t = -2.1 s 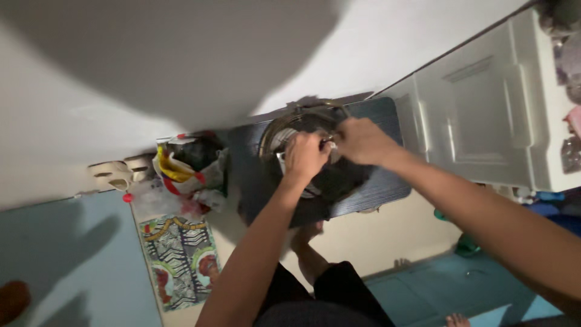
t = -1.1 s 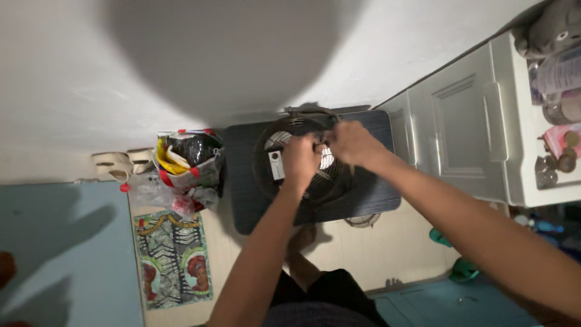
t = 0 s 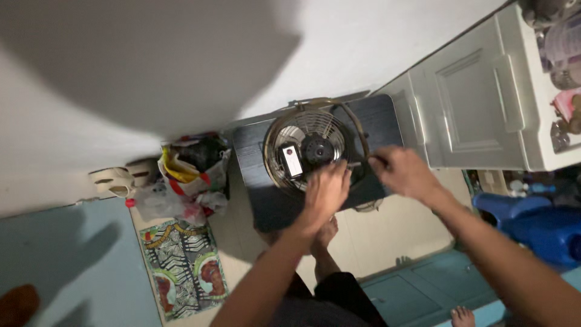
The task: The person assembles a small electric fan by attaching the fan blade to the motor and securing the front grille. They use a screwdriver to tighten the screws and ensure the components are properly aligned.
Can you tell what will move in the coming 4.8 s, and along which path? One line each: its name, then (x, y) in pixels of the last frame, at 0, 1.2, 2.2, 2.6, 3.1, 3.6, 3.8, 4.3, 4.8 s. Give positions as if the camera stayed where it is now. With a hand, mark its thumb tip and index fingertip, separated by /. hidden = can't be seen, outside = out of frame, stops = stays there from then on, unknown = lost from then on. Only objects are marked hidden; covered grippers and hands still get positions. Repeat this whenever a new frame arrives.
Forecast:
black-handled screwdriver: (370, 162) (362, 167) (352, 162) (353, 164) (349, 163) (350, 157) (351, 159) (349, 159) (346, 161)
left hand: (348, 172)/(344, 160) (348, 196)/(341, 163) (344, 167)/(345, 160) (342, 163)/(346, 159) (335, 166)/(346, 158) (345, 164)/(347, 159) stops
right hand: (373, 162)/(373, 159) (371, 172)/(368, 162) (354, 162)/(367, 166) (365, 173)/(369, 170) (365, 166)/(368, 163) (354, 160)/(362, 164) (362, 165)/(367, 163) (350, 160)/(370, 169) (362, 167)/(357, 157)

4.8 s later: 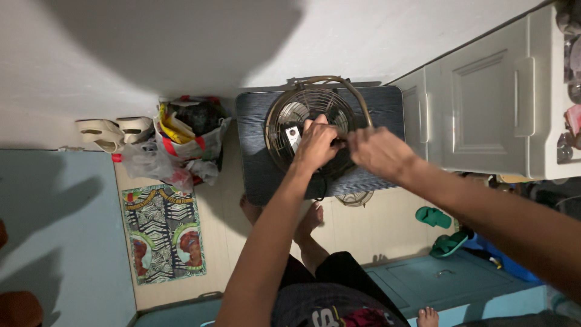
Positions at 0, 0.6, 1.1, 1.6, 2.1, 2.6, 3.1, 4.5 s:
black-handled screwdriver: (346, 142) (350, 142) (357, 147) (357, 142) (350, 140) stops
right hand: (361, 150)/(357, 140) (360, 150)/(363, 144) (355, 151)/(360, 153) (355, 141)/(360, 146) (349, 143)/(364, 147) (344, 145)/(358, 147) (353, 142)/(363, 142) (358, 142)/(365, 142)

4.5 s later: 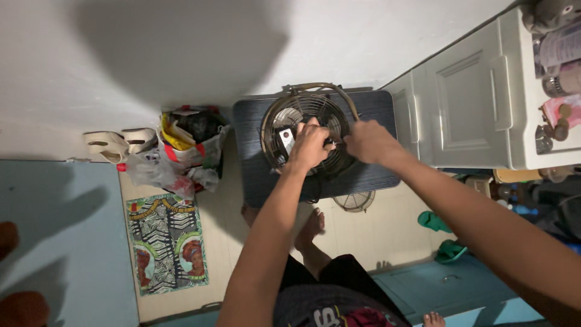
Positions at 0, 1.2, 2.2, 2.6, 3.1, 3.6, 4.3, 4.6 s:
black-handled screwdriver: (341, 142) (345, 144) (335, 147) (331, 150) (318, 153) (313, 153) (306, 151) (314, 150)
left hand: (333, 149)/(339, 139) (337, 151)/(339, 143) (307, 172)/(298, 140) (306, 174)/(298, 140) (308, 167)/(301, 138) (313, 159)/(314, 151) (307, 156)/(310, 144) (315, 158)/(312, 148)
right hand: (347, 142)/(355, 142) (350, 144)/(353, 149) (338, 149)/(334, 145) (335, 153)/(332, 147) (325, 157)/(329, 153) (326, 165)/(329, 155) (314, 158)/(322, 154) (322, 162)/(328, 160)

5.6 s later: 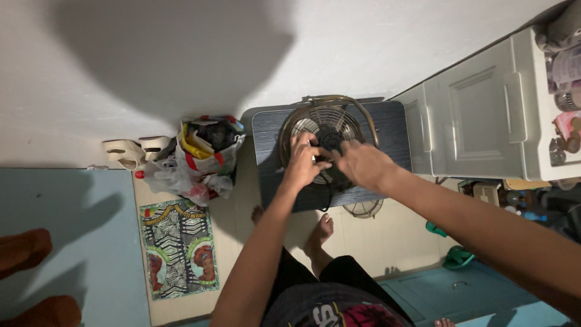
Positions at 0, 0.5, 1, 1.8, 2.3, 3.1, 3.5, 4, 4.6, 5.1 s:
black-handled screwdriver: (332, 159) (335, 162) (328, 160) (330, 160) (328, 163) (340, 127) (335, 127) (327, 135) (327, 138) (330, 141)
left hand: (329, 168)/(327, 158) (332, 168)/(327, 158) (327, 167)/(328, 158) (326, 166)/(328, 158) (332, 166)/(325, 156) (310, 143)/(325, 134) (310, 143)/(326, 133) (313, 142)/(323, 135) stops
right hand: (350, 167)/(341, 155) (339, 163)/(345, 170) (345, 168)/(324, 151) (336, 178)/(327, 159) (345, 175)/(336, 161) (338, 130)/(344, 126) (336, 130)/(341, 126) (334, 142)/(336, 131) (342, 154)/(327, 136) (335, 147)/(340, 142)

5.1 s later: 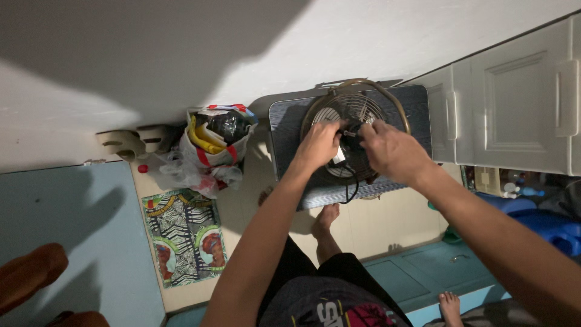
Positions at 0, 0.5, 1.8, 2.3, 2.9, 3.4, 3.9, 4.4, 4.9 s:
black-handled screwdriver: (359, 135) (361, 135) (354, 128) (345, 129) (352, 128) (354, 131) stops
right hand: (365, 142)/(370, 136) (366, 141)/(370, 132) (360, 132)/(371, 133) (362, 131)/(363, 124) (363, 121)/(368, 122) (361, 129)/(369, 132) (361, 134)/(366, 123) (364, 137)/(366, 133) (349, 130)/(363, 133)

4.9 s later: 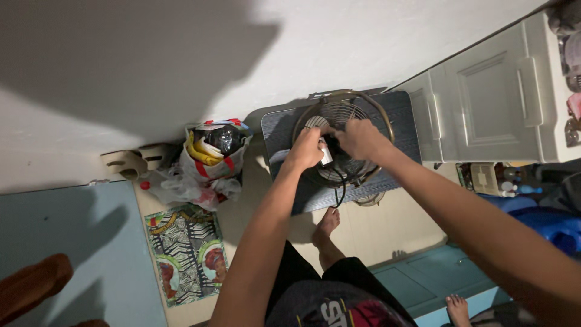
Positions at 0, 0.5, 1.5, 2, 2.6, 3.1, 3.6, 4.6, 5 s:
small metal electric fan: (341, 140) (341, 137) (339, 141) (349, 142) (394, 135) (376, 154) (377, 154) (371, 154) (365, 153)
black-handled screwdriver: (336, 135) (338, 132) (372, 139) (382, 129) (428, 131) (404, 169) (402, 188) (403, 188) (390, 189)
left hand: (319, 146)/(333, 131) (321, 145)/(323, 131) (314, 145)/(306, 145) (330, 150)/(312, 146) (386, 161)/(367, 145) (407, 187)/(394, 178) (400, 202)/(397, 188) (379, 176)/(375, 173) (375, 174)/(373, 172)
right hand: (334, 133)/(348, 135) (344, 133)/(349, 130) (382, 141)/(381, 138) (384, 131)/(386, 136) (428, 135)/(435, 147) (393, 174)/(382, 173) (397, 177)/(386, 176) (392, 179)/(385, 177) (383, 181)/(380, 178)

